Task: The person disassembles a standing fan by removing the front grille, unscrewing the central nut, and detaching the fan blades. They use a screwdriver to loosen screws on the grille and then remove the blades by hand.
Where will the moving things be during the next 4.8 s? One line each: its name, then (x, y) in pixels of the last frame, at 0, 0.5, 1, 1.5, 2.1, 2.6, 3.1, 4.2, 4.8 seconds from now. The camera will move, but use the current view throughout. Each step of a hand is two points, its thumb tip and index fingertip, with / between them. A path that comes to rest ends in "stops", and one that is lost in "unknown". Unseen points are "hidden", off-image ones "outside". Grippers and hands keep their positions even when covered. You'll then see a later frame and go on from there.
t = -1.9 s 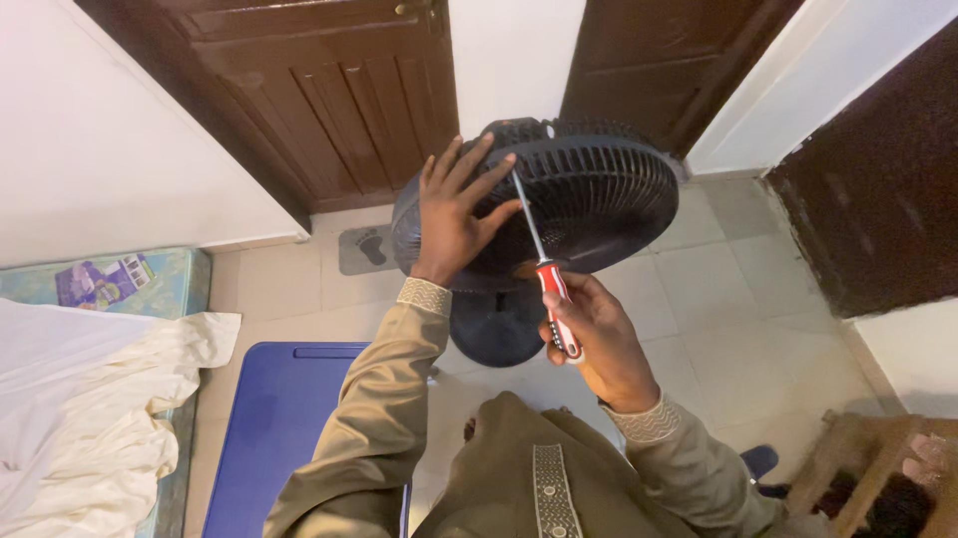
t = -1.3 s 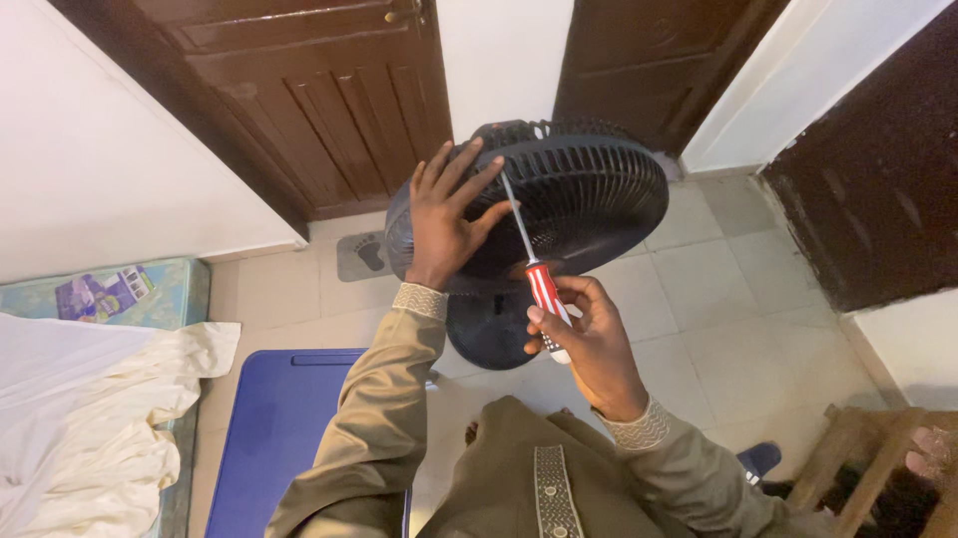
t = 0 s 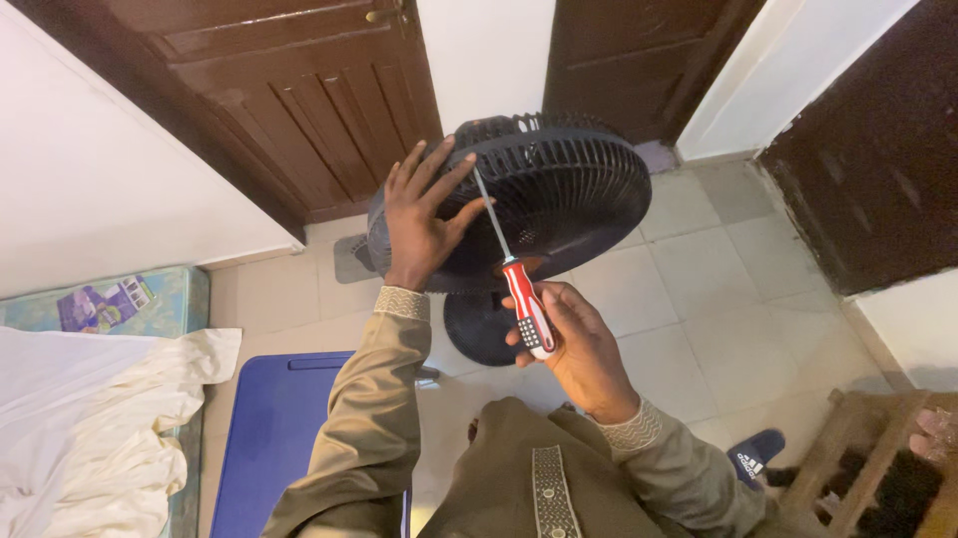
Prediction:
screwdriver with stars-and-stripes handle: (512, 265) (519, 263) (519, 262) (510, 259) (574, 288) (684, 302) (687, 297) (677, 294) (678, 293)
left hand: (488, 205)/(471, 158) (490, 206)/(473, 159) (487, 207)/(471, 158) (481, 206)/(459, 153) (478, 201)/(448, 145) (666, 217)/(673, 152) (636, 240)/(650, 176) (635, 248)/(638, 198) (639, 246)/(639, 197)
right hand: (555, 298)/(527, 292) (538, 310)/(533, 292) (539, 299)/(534, 294) (540, 286)/(521, 290) (592, 326)/(582, 320) (689, 337)/(683, 327) (694, 328)/(686, 326) (683, 325)/(676, 323) (684, 323)/(680, 323)

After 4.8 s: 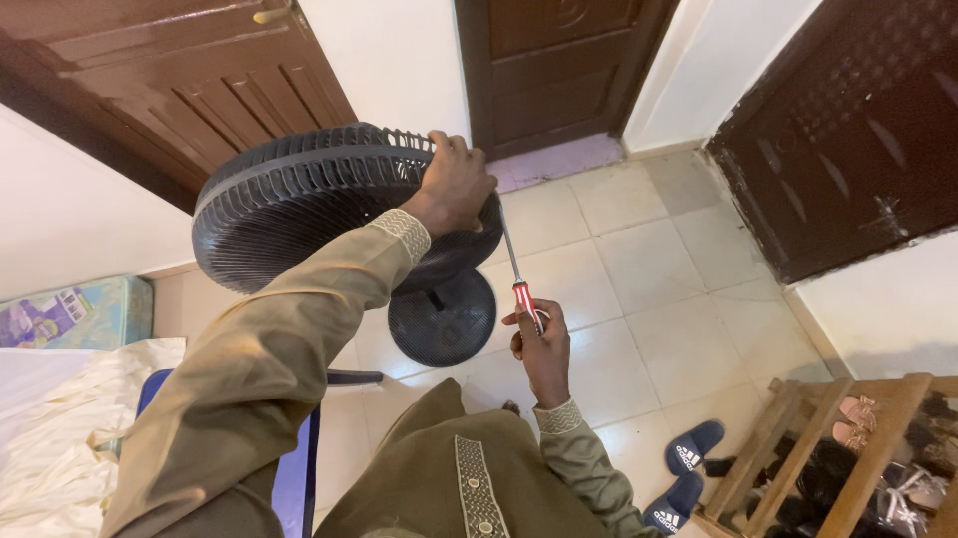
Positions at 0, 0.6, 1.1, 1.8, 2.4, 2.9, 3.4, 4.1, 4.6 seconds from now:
screwdriver with stars-and-stripes handle: (518, 278) (518, 275) (519, 274) (518, 276) (515, 275) (518, 275) (521, 275) (414, 303) (237, 417)
left hand: (478, 233)/(479, 185) (477, 230)/(480, 181) (478, 229)/(480, 181) (479, 230)/(482, 181) (478, 229)/(482, 180) (478, 229)/(481, 180) (483, 225)/(484, 178) (367, 343)/(364, 318) (236, 439)/(236, 420)
right hand: (521, 307)/(523, 307) (528, 301)/(522, 302) (517, 306)/(524, 294) (524, 303)/(526, 302) (530, 303)/(515, 300) (528, 298)/(520, 296) (534, 302)/(522, 293) (411, 336)/(405, 313) (244, 428)/(245, 425)

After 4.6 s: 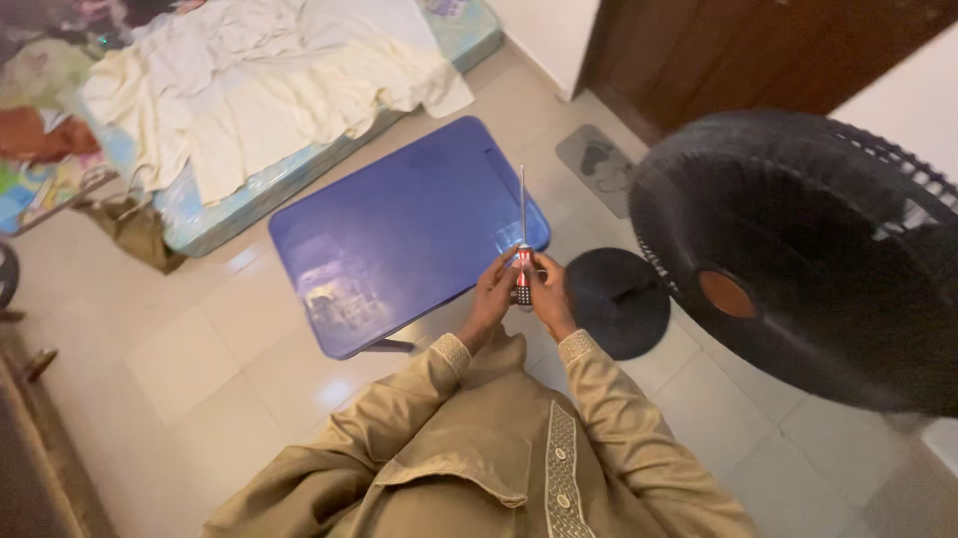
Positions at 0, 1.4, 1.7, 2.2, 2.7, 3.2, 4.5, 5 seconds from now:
screwdriver with stars-and-stripes handle: (524, 247) (449, 224) (449, 224) (449, 224) (449, 224) (443, 221) (681, 201) (845, 291)
left hand: (514, 263)/(518, 246) (430, 244)/(456, 248) (403, 303)/(434, 301) (406, 288)/(434, 287) (401, 240)/(426, 240) (422, 219)/(459, 233) (674, 226)/(689, 235) (817, 304)/(834, 297)
right hand: (523, 262)/(520, 256) (472, 226)/(473, 222) (529, 237)/(527, 240) (498, 225)/(500, 232) (474, 186)/(461, 218) (440, 217)/(444, 233) (668, 245)/(666, 232) (777, 315)/(796, 296)

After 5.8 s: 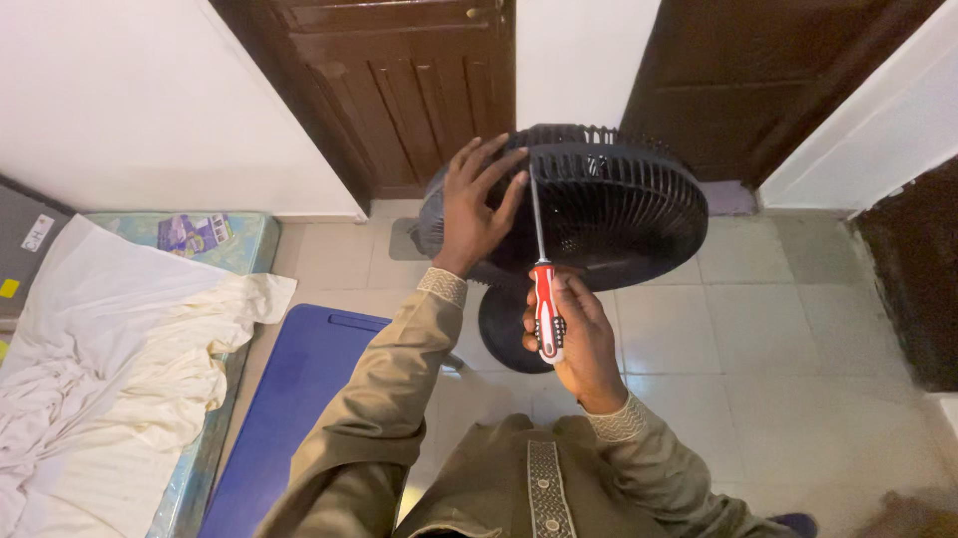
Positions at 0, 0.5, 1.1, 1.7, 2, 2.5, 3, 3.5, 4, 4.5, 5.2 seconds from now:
screwdriver with stars-and-stripes handle: (543, 265) (546, 262) (547, 259) (545, 256) (540, 249) (526, 245) (525, 242) (518, 243) stops
left hand: (522, 179)/(520, 152) (526, 183)/(523, 153) (528, 189)/(529, 157) (531, 189)/(517, 165) (539, 210)/(528, 233) (521, 202)/(537, 227) (521, 201)/(529, 227) (515, 200)/(525, 224) (514, 201)/(523, 227) (515, 203)/(522, 230) (513, 204)/(513, 233)
right hand: (563, 281)/(538, 277) (557, 278)/(538, 275) (542, 290)/(560, 255) (536, 299)/(547, 250) (540, 298)/(541, 250) (531, 299)/(524, 270) (532, 289)/(514, 276) (538, 292)/(507, 281) (527, 290)/(504, 284) (526, 288)/(505, 283) (508, 288)/(507, 266)

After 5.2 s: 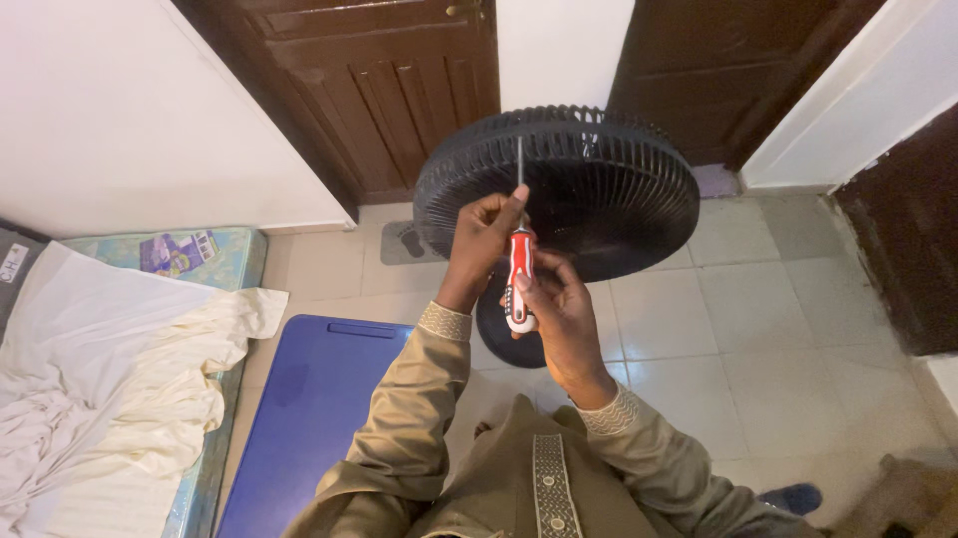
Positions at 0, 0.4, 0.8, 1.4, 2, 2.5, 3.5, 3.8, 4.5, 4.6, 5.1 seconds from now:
screwdriver with stars-and-stripes handle: (522, 233) (519, 234) (524, 245) (525, 301) (657, 340) (710, 322) (689, 325) (682, 324) (679, 323) (682, 324) (688, 323)
left hand: (521, 193)/(522, 223) (512, 191)/(527, 217) (513, 197)/(532, 209) (481, 211)/(488, 212) (609, 256)/(602, 265) (680, 282)/(682, 283) (683, 286)/(684, 293) (682, 283)/(683, 285) (678, 279)/(682, 282) (679, 279)/(684, 282) (690, 281)/(683, 287)
right hand: (524, 277)/(520, 255) (537, 269)/(507, 265) (511, 285)/(520, 279) (546, 338)/(538, 328) (663, 376)/(665, 354) (714, 355)/(706, 338) (701, 355)/(686, 343) (699, 354)/(681, 336) (704, 357)/(680, 339) (712, 358)/(679, 344) (711, 359)/(689, 342)

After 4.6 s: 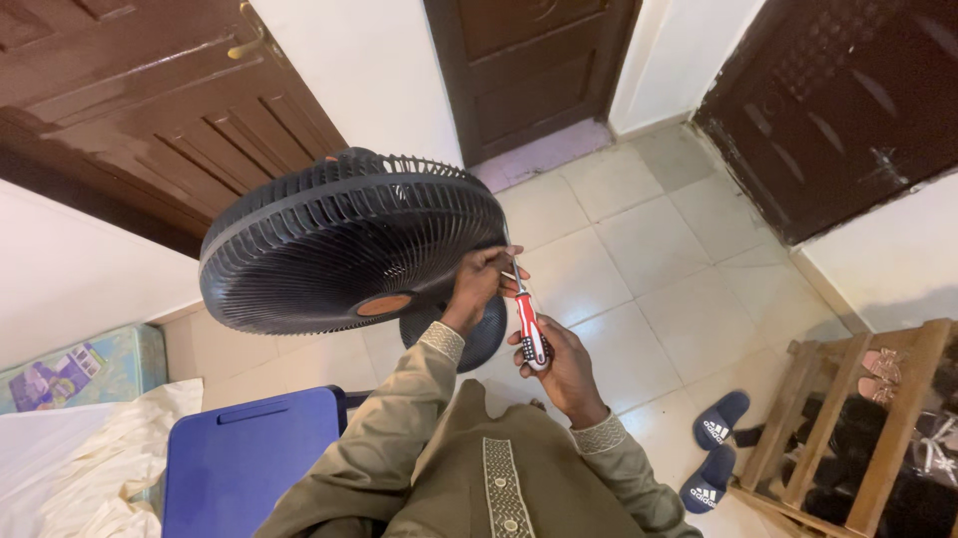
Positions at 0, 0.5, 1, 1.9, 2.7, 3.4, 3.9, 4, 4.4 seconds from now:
left hand: (510, 251)/(522, 251) (518, 251)/(519, 256) (522, 254)/(521, 260) (520, 255)/(525, 258) (522, 259)/(529, 259) (522, 268)/(533, 263) (521, 265)/(522, 264) (520, 265)/(524, 266) (519, 283)/(527, 278)
right hand: (547, 318)/(524, 313) (548, 319)/(534, 308) (551, 313)/(541, 298) (542, 317)/(541, 301) (551, 317)/(542, 305) (539, 330)/(544, 309) (537, 335)/(538, 316) (539, 328)/(534, 315) (513, 345)/(512, 330)

